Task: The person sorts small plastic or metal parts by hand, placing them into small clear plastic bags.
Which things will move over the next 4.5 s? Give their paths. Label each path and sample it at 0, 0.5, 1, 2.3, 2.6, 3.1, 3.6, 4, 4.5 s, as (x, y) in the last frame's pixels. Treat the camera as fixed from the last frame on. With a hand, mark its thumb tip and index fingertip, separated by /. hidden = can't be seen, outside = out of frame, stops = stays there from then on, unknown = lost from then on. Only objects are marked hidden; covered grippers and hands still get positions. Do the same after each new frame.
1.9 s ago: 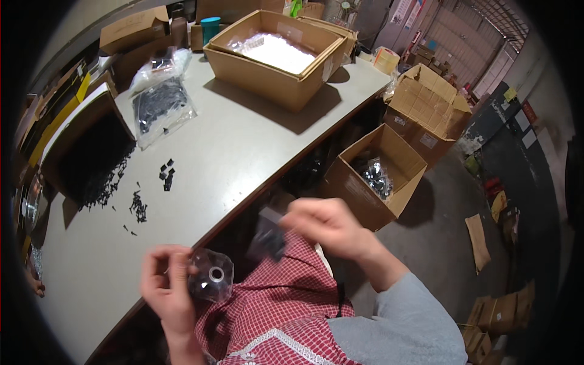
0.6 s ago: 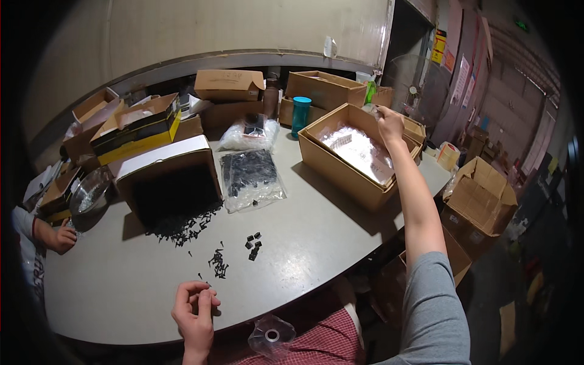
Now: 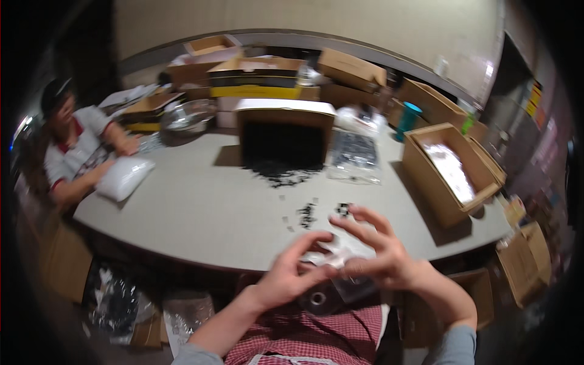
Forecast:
small clear zip bag: (336, 255) (317, 282) (311, 280) (329, 293) (327, 295) (314, 287) (316, 277) (295, 262) (269, 301)
left hand: (325, 262)/(327, 242) (306, 278)/(309, 269) (303, 282)/(300, 258) (330, 303)/(323, 307) (326, 305)/(318, 306) (309, 292)/(303, 292) (297, 271)/(300, 258) (259, 269)/(249, 246) (287, 300)/(274, 295)
right hand: (360, 262)/(342, 269) (317, 295)/(313, 270) (319, 284)/(320, 274) (323, 316)/(326, 310) (323, 311)/(335, 311) (319, 304)/(316, 294) (332, 295)/(332, 292) (311, 296)/(302, 275) (326, 239)/(315, 218)

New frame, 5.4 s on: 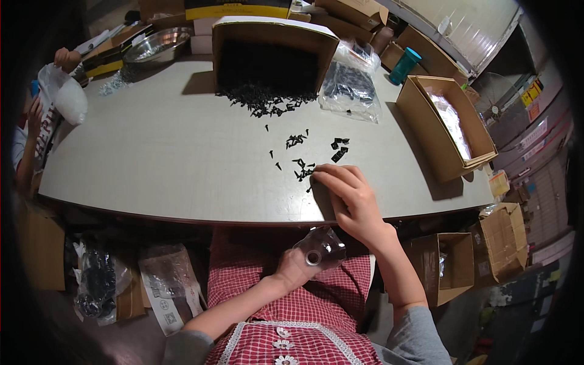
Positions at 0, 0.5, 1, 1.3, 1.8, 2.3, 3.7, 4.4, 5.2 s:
left hand: (335, 261)/(322, 232) (333, 260)/(323, 236) (330, 260)/(321, 239) (332, 259)/(322, 237) (338, 258)/(325, 227) (335, 256)/(326, 233) (325, 258)/(316, 252) (329, 259)/(320, 234) (333, 256)/(325, 233)
right hand: (338, 192)/(321, 174) (337, 194)/(320, 175) (341, 194)/(319, 173) (342, 196)/(325, 180) (332, 198)/(309, 182) (340, 196)/(319, 178) (327, 180)/(307, 162) (330, 183)/(308, 164) (347, 229)/(328, 230)

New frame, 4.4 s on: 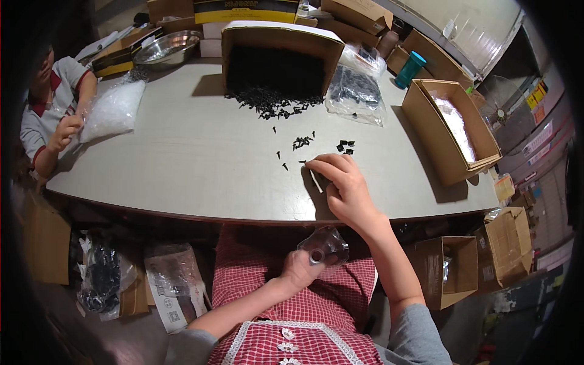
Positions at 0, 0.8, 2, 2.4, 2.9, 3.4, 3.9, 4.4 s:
bunch of black square clips: (348, 151) (348, 151) (343, 173) (343, 198) hidden hidden hidden hidden
bunch of black square clips: hidden (345, 144) (345, 144) (345, 144) (345, 144) (342, 148) (328, 239) hidden
left hand: (333, 260)/(324, 235) (336, 257)/(329, 234) (330, 256)/(321, 256) (332, 254)/(325, 248) (332, 256)/(321, 252) (330, 257)/(322, 257) (334, 258)/(328, 239) (327, 259)/(317, 256)
right hand: (334, 184)/(312, 166) (350, 229)/(331, 230) (367, 176)/(349, 155) (355, 204)/(333, 191) (368, 133)/(354, 113) (358, 156)/(335, 142) (357, 228)/(334, 224) (324, 109)/(341, 90)

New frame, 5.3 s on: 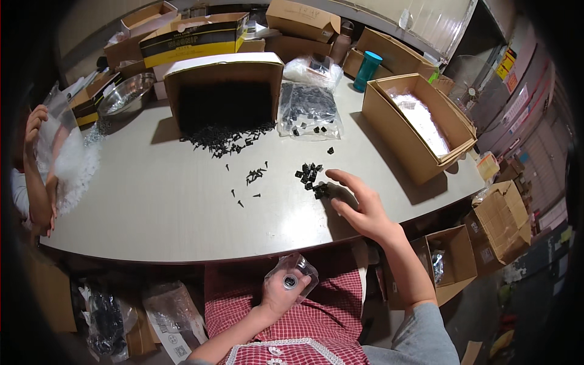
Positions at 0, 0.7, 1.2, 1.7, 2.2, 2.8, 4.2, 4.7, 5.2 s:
clear plastic funnel: (292, 277) (290, 276) (291, 273) (290, 268) (293, 266) (280, 291) hidden (291, 277) (291, 277)
small clear zip bag: hidden hidden hidden hidden hidden (255, 311) (268, 279) (336, 273) hidden
bunch of black square clips: (321, 190) (320, 201) (300, 256) hidden hidden hidden hidden hidden hidden
left hand: (307, 277)/(301, 280) (308, 277)/(300, 276) (309, 273)/(300, 260) (300, 275)/(301, 257) (297, 284)/(294, 269) (281, 333)/(272, 291) (261, 287)/(259, 286) (267, 263)/(267, 262) (248, 213)/(250, 210)
right hand: (335, 203)/(331, 173) (335, 208)/(319, 191) (326, 249)/(302, 244) (315, 301)/(286, 276) (310, 302)/(288, 286) (288, 324)/(261, 311) (273, 290)/(272, 281) (358, 277)/(360, 273) (444, 199)/(444, 190)

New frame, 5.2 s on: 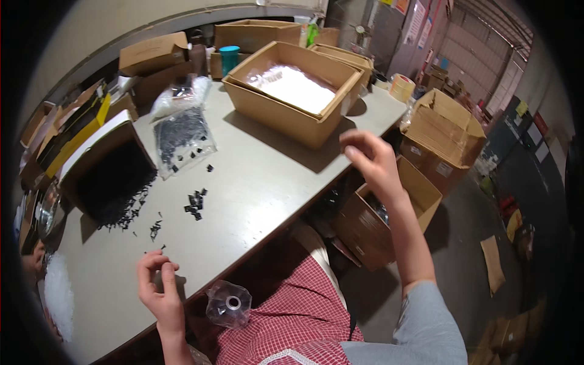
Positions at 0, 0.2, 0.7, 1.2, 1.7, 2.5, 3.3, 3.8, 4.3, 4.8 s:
small clear zip bag: hidden hidden hidden hidden (237, 98) (176, 309) (193, 315) (206, 309) (218, 303) (207, 306)
left hand: (165, 267)/(165, 263) (171, 269)/(169, 265) (190, 263)/(186, 260) (186, 260)/(177, 254) (180, 261)/(163, 250) (163, 315)/(156, 312) (170, 320)/(163, 319) (204, 319)/(199, 320) (207, 322)/(208, 320) (212, 316)/(208, 315)
right hand: (349, 150)/(344, 140) (323, 84)/(316, 78) (332, 81)/(333, 78) (318, 60)/(319, 55) (244, 103)/(238, 80) (189, 301)/(183, 294) (196, 304)/(200, 299) (207, 309)/(207, 308) (228, 309)/(223, 305) (231, 316)/(224, 306)

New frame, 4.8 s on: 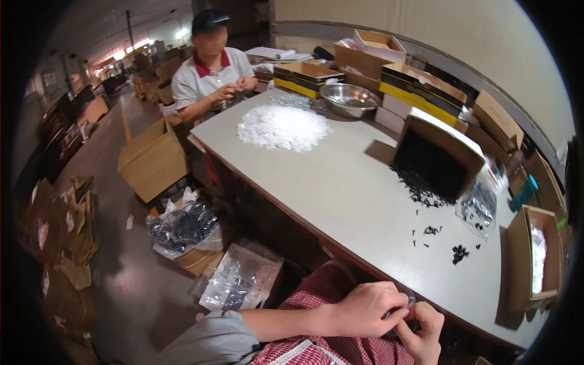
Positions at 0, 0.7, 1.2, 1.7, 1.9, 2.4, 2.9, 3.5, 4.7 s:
small clear zip bag: (404, 303) (403, 289) (398, 285) (396, 292) (396, 293) (395, 293) (395, 306) (401, 315) (396, 317)
left hand: (403, 312)/(400, 307) (401, 295)/(399, 291) (394, 295)/(394, 291) (388, 304)/(392, 300) (387, 305)/(392, 302) (389, 304)/(387, 302) (380, 307)/(382, 307) (394, 295)/(397, 291) (392, 317)/(395, 309)
right hand: (395, 322)/(406, 315) (404, 303)/(412, 293) (400, 304)/(408, 294) (397, 310)/(403, 297) (398, 308)/(402, 299) (391, 311)/(396, 306) (401, 312)/(411, 307) (397, 331)/(403, 325) (377, 339)/(377, 326)

